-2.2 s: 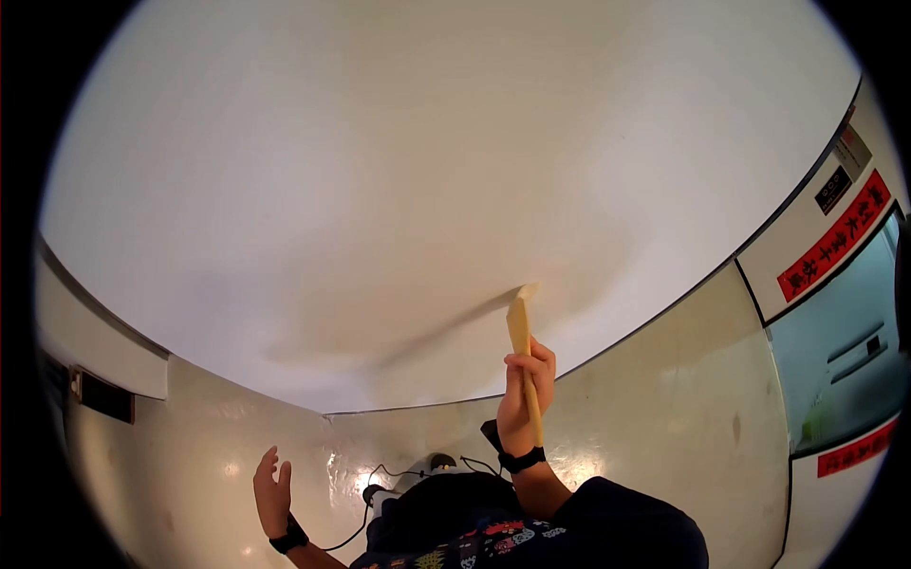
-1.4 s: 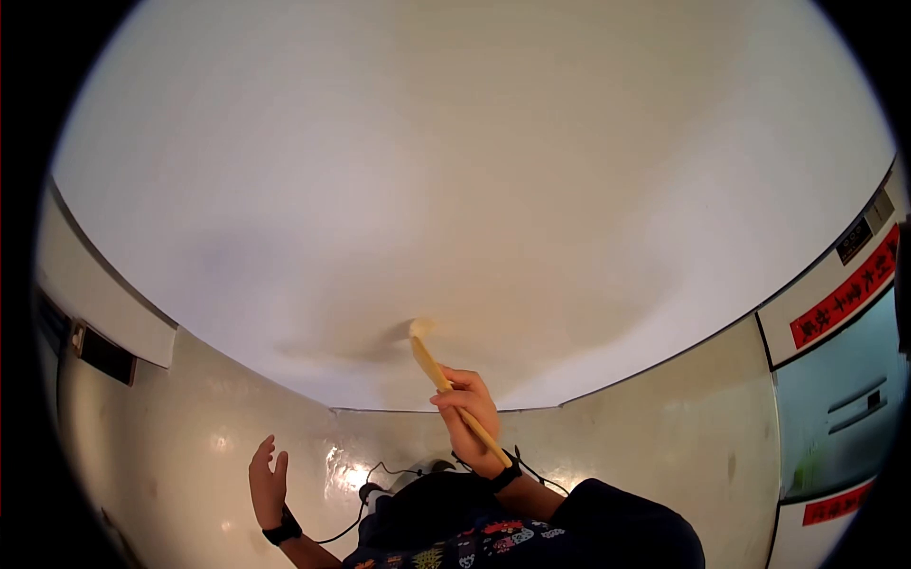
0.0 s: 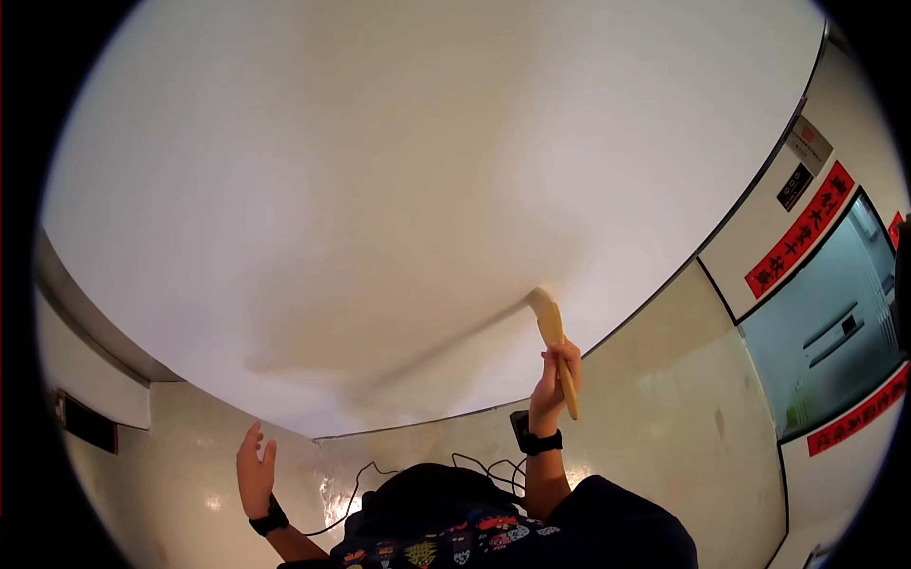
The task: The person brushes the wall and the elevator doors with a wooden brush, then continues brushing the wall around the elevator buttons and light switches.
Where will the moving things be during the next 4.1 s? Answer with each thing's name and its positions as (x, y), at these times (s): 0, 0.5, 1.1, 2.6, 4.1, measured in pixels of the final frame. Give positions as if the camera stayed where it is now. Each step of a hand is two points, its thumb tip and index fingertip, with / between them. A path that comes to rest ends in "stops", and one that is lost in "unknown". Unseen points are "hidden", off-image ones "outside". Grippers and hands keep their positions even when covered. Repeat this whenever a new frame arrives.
wooden paint brush: (555, 341) (476, 355) (430, 357) (437, 363) (503, 355)
left hand: (270, 446)/(256, 425) (258, 515)/(239, 498) outside outside/(250, 563) (229, 533)/(214, 519)
right hand: (548, 350)/(546, 348) (474, 362)/(473, 362) (433, 368)/(430, 367) (442, 376)/(442, 371) (502, 357)/(496, 352)

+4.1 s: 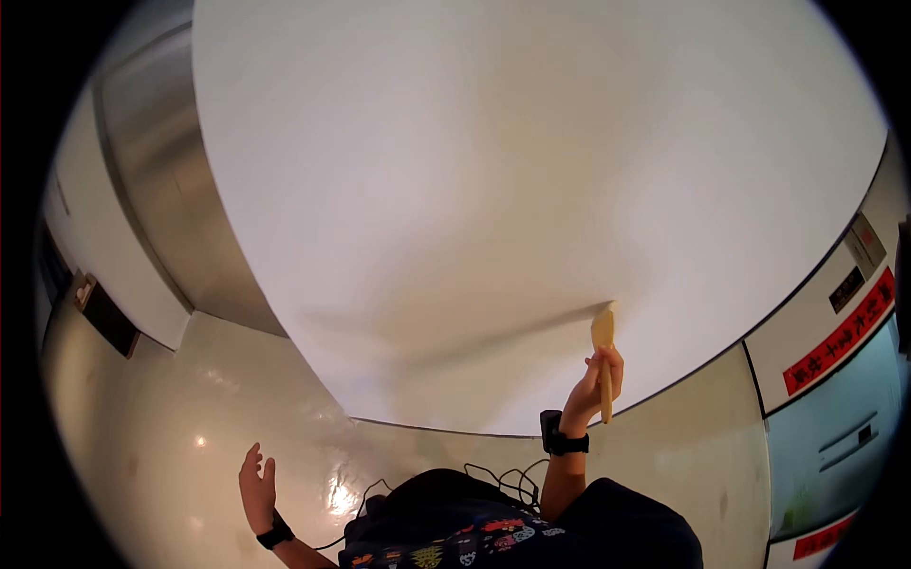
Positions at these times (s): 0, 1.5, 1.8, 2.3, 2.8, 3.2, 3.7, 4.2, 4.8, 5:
wooden paint brush: (604, 353) (645, 346) (736, 398) (670, 355) (542, 17) (480, 183) (500, 138) (368, 73) (328, 92) (250, 112)
left hand: (270, 462)/(256, 445) (264, 548)/(244, 528) (180, 480)/(168, 455) (141, 458)/(137, 438) (121, 302)/(122, 296) (159, 267)/(163, 258) (152, 243)/(157, 235) (132, 252)/(135, 248) (126, 262)/(129, 256) (119, 259)/(123, 252)
right hand: (602, 354)/(599, 349) (645, 369)/(649, 372) (723, 408)/(728, 403) (604, 355)/(609, 348) (539, 21)/(537, 12) (481, 172)/(476, 172) (489, 144)/(492, 141) (354, 78)/(353, 78) (313, 101)/(318, 100) (257, 104)/(261, 100)

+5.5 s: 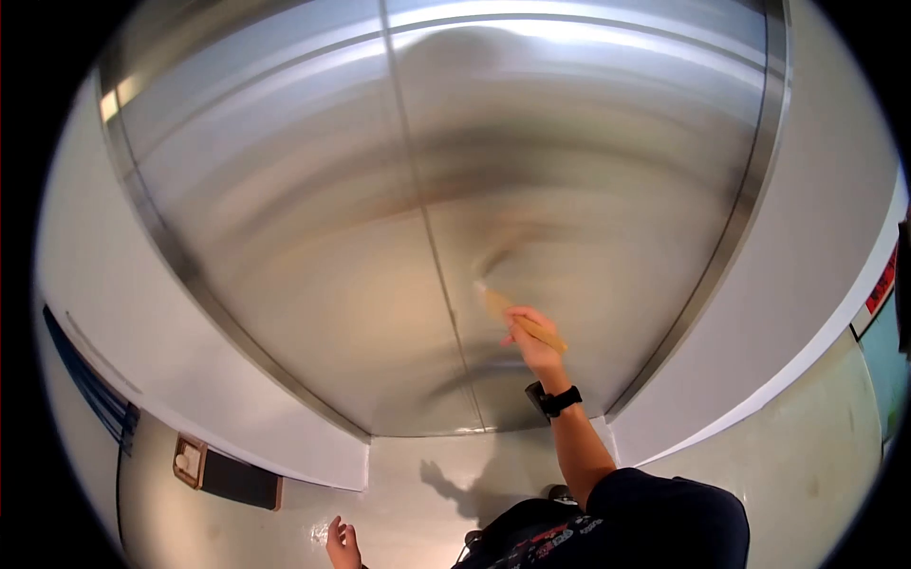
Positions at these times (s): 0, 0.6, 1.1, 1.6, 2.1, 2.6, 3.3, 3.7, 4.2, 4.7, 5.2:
wooden paint brush: (515, 314) (377, 334) (268, 344) (154, 271) (173, 317) (177, 321) (176, 320) (185, 334) (241, 388) (154, 368) (174, 330)
left hand: (350, 530)/(338, 519) outside outside (202, 551)/(202, 554) (201, 556)/(203, 557) (198, 547)/(198, 545) (198, 553)/(198, 552) (196, 555)/(197, 554) (209, 556)/(206, 553) (200, 536)/(197, 533) (193, 529)/(190, 525)
right hand: (524, 313)/(519, 306) (374, 333)/(371, 329) (262, 343)/(264, 340) (155, 279)/(154, 275) (170, 314)/(171, 313) (172, 313)/(174, 313) (178, 326)/(177, 324) (183, 337)/(185, 332) (236, 381)/(238, 380) (154, 358)/(156, 363) (175, 332)/(177, 331)

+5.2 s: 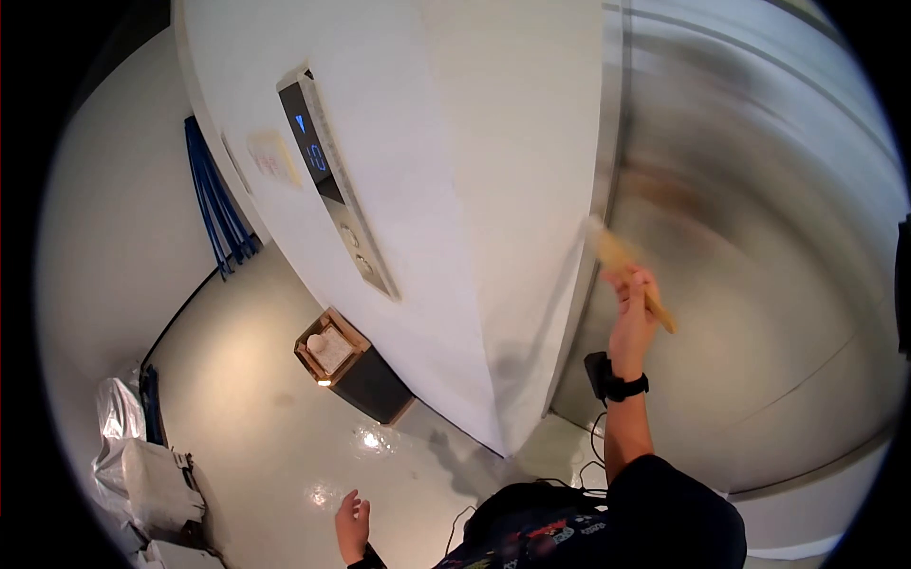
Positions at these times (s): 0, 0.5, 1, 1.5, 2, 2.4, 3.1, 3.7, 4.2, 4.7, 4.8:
wooden paint brush: (626, 270) (581, 324) (612, 303) (580, 364) (612, 277) (585, 347) (569, 368) (578, 353) (581, 330) (553, 401) (549, 396)
left hand: (365, 504)/(355, 492) (374, 488)/(364, 475) (375, 485)/(367, 473) (381, 486)/(372, 473) (402, 479)/(393, 464) (387, 486)/(378, 472) (380, 489)/(373, 477) (380, 492)/(372, 480) (386, 493)/(379, 479) (371, 514)/(364, 501) (367, 522)/(360, 509)
right hand: (636, 278)/(624, 274) (601, 330)/(593, 320) (629, 306)/(620, 299) (587, 353)/(581, 355) (637, 291)/(624, 288) (592, 341)/(586, 341) (579, 361)/(572, 362) (596, 357)/(588, 351) (608, 343)/(595, 337) (565, 396)/(557, 395) (563, 393)/(554, 392)

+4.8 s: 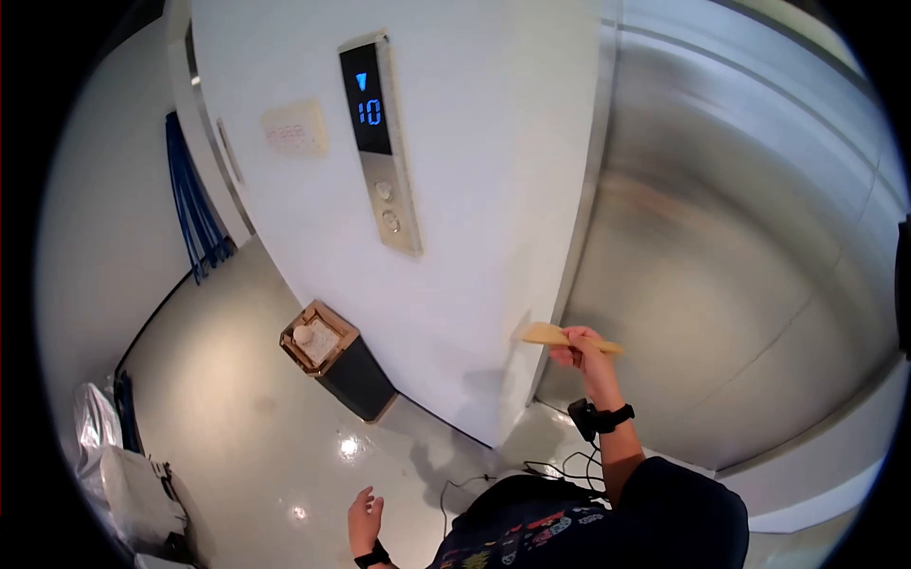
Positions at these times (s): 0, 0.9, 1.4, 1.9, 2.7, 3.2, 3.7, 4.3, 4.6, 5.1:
wooden paint brush: (564, 337) (594, 270) (591, 269) (612, 194) (418, 169) (422, 226) (454, 285) (455, 315) (353, 257) (448, 310)
left hand: (380, 500)/(370, 489) (313, 455)/(307, 448) (351, 289)/(334, 265) (369, 237)/(349, 218) (354, 251)/(341, 227) (348, 248)/(338, 225) (350, 249)/(339, 225) (347, 250)/(337, 224) (347, 253)/(338, 227) (339, 254)/(338, 231)
right hand: (576, 333)/(567, 334) (617, 270)/(609, 272) (592, 263)/(592, 257) (602, 203)/(628, 193) (400, 188)/(425, 165) (404, 242)/(431, 224) (438, 290)/(466, 283) (441, 318)/(451, 313) (352, 270)/(354, 263) (438, 319)/(448, 318)

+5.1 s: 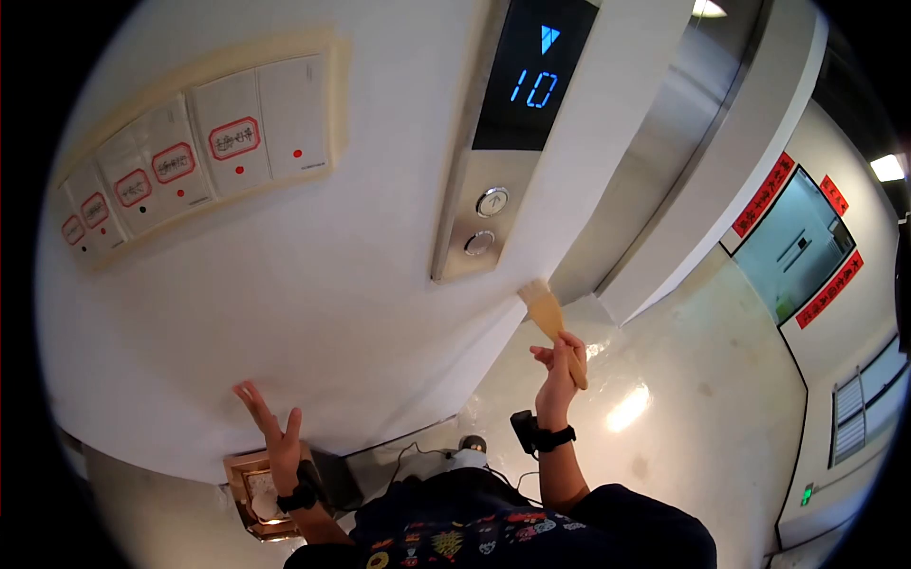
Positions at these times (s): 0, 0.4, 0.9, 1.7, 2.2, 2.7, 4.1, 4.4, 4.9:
wooden paint brush: (554, 329) (406, 376) (455, 457) (484, 318) (167, 397) (362, 342) (188, 431) (249, 429) (134, 440)
left hand: (290, 406)/(248, 380) (326, 424)/(301, 391) (468, 461)/(460, 448) (497, 323)/(510, 284) (183, 382)/(164, 352) (370, 341)/(378, 313) (195, 429)/(185, 413) (252, 433)/(246, 416) (138, 438)/(128, 424)
right hand: (559, 341)/(558, 334) (413, 395)/(407, 387) (472, 501)/(474, 457) (627, 488)/(625, 472) (646, 472)/(640, 460) (620, 463)/(613, 451) (561, 512)/(558, 499) (546, 521)/(543, 507) (493, 548)/(491, 534)

